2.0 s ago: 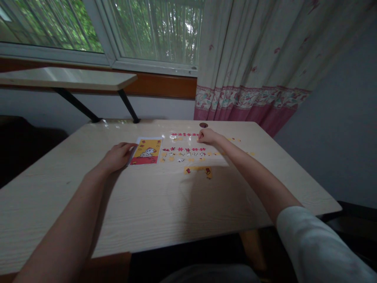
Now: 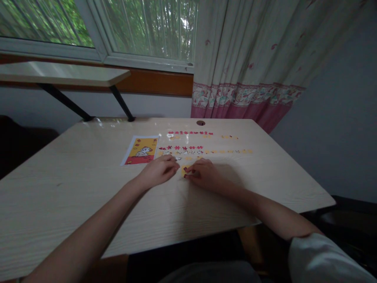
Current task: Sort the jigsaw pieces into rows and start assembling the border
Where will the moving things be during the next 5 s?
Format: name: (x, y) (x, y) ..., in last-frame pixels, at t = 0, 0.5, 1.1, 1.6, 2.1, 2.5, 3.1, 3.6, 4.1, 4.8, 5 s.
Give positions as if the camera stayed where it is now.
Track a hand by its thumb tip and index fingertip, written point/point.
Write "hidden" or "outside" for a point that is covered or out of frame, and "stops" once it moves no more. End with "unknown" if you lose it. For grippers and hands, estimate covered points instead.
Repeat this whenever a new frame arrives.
left hand: (176, 169)/(180, 169) (176, 173)/(181, 174) (182, 177)/(185, 175) (181, 177)/(183, 175) (179, 173)/(183, 167) (179, 169)/(184, 166) (176, 169)/(184, 167) (175, 172)/(184, 174) stops
right hand: (188, 178)/(187, 172) (191, 175)/(190, 170) (206, 172)/(204, 168) (207, 171)/(205, 168) (209, 173)/(207, 166) (209, 170)/(207, 165) (204, 171)/(199, 166) (209, 168)/(207, 165) stops

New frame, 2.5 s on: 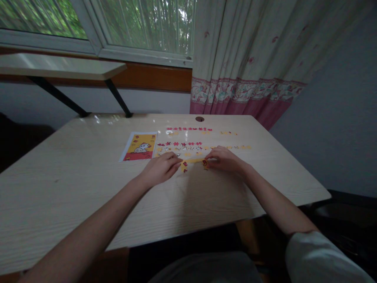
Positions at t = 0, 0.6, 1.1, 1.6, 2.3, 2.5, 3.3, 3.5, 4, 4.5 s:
left hand: (178, 165)/(182, 162) (174, 165)/(183, 162) (174, 168)/(183, 169) (175, 168)/(182, 170) (173, 168)/(180, 169) (173, 168)/(180, 168) (173, 168)/(180, 169) (173, 167)/(180, 168) stops
right hand: (207, 166)/(206, 161) (203, 166)/(198, 162) (208, 164)/(205, 161) (208, 165)/(206, 162) (208, 165)/(206, 162) (208, 165)/(206, 162) (208, 166)/(205, 163) (210, 158)/(208, 155) (222, 134)/(221, 132) (220, 136)/(219, 135)

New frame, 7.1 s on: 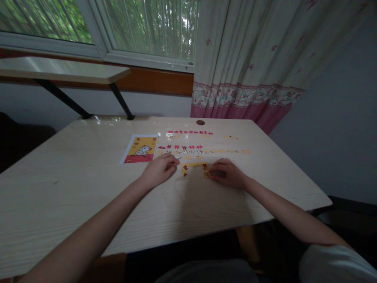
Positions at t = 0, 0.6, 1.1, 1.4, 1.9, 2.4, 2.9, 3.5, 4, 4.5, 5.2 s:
left hand: (174, 166)/(179, 165) (174, 166)/(178, 166) (176, 166)/(179, 166) (179, 169)/(183, 169) (191, 179)/(200, 175) (200, 182)/(207, 176) (198, 180)/(207, 176) (179, 167)/(183, 165) (182, 170)/(186, 167) stops
right hand: (212, 178)/(209, 173) (212, 177)/(209, 174) (211, 179)/(208, 177) (211, 178)/(207, 177) (214, 174)/(211, 173) (214, 176)/(211, 176) (213, 177)/(211, 177) (213, 169)/(211, 168) (209, 173)/(205, 166) (210, 173)/(205, 165) (207, 168)/(207, 166)

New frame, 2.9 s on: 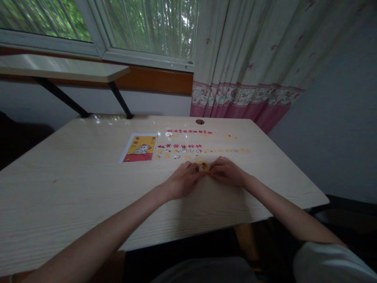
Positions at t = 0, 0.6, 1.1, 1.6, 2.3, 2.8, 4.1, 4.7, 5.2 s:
yellow jigsaw piece with red tab: (229, 136) (229, 136) (229, 136) (229, 136) (229, 136) (229, 136) (228, 137) (206, 147) (189, 162)
left hand: (198, 179)/(206, 175) (178, 166)/(182, 164) (181, 169)/(185, 166) (182, 170)/(185, 165) (182, 170)/(186, 165) (182, 169)/(186, 166) (179, 166)/(183, 164) (185, 166)/(189, 166) (185, 163)/(185, 166)
right hand: (213, 176)/(211, 176) (212, 168)/(210, 167) (209, 172)/(205, 165) (209, 172)/(205, 164) (206, 167)/(207, 165) (207, 166)/(207, 165) (230, 137)/(227, 136) (208, 148)/(206, 145) (195, 162)/(195, 160)

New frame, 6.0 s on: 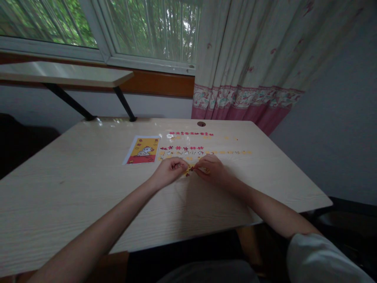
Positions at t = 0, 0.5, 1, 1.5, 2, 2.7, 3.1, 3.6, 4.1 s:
yellow jigsaw piece with red tab: (191, 168) (189, 179) (189, 179) (188, 179) (209, 151) (223, 144) stops
left hand: (187, 167)/(187, 170) (182, 162)/(182, 165) stops
right hand: (196, 170)/(196, 170) (194, 178)/(194, 178) (192, 179)/(193, 179) (193, 179)/(193, 179) (213, 150)/(213, 151) (224, 145)/(225, 145) (239, 142)/(239, 142) (238, 141)/(238, 139) (237, 143)/(239, 144)

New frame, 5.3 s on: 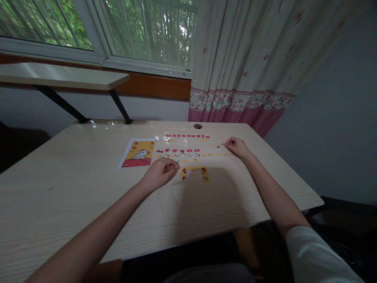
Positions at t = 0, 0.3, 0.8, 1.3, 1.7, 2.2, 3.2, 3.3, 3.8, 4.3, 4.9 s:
yellow jigsaw piece with red speck: (224, 144) (225, 144) (223, 143) (197, 161) (187, 168) (186, 169) (184, 182) stops
left hand: (177, 167)/(178, 170) (177, 168)/(178, 170) (177, 168)/(178, 170) (182, 170)/(184, 172) (187, 172)/(186, 176) (185, 174)/(184, 179) (178, 175)/(182, 173) (179, 176)/(182, 174) (180, 178)/(182, 174) (180, 179)/(182, 175) (179, 176)/(182, 169)
right hand: (227, 145)/(227, 145) (227, 145)/(225, 144) (222, 145)/(223, 146) (197, 159)/(198, 160) (189, 170)/(191, 170) (191, 169)/(190, 169) (189, 181)/(191, 183) (190, 182)/(191, 183) (189, 182)/(187, 181) (190, 181)/(187, 179) (208, 172)/(206, 167)

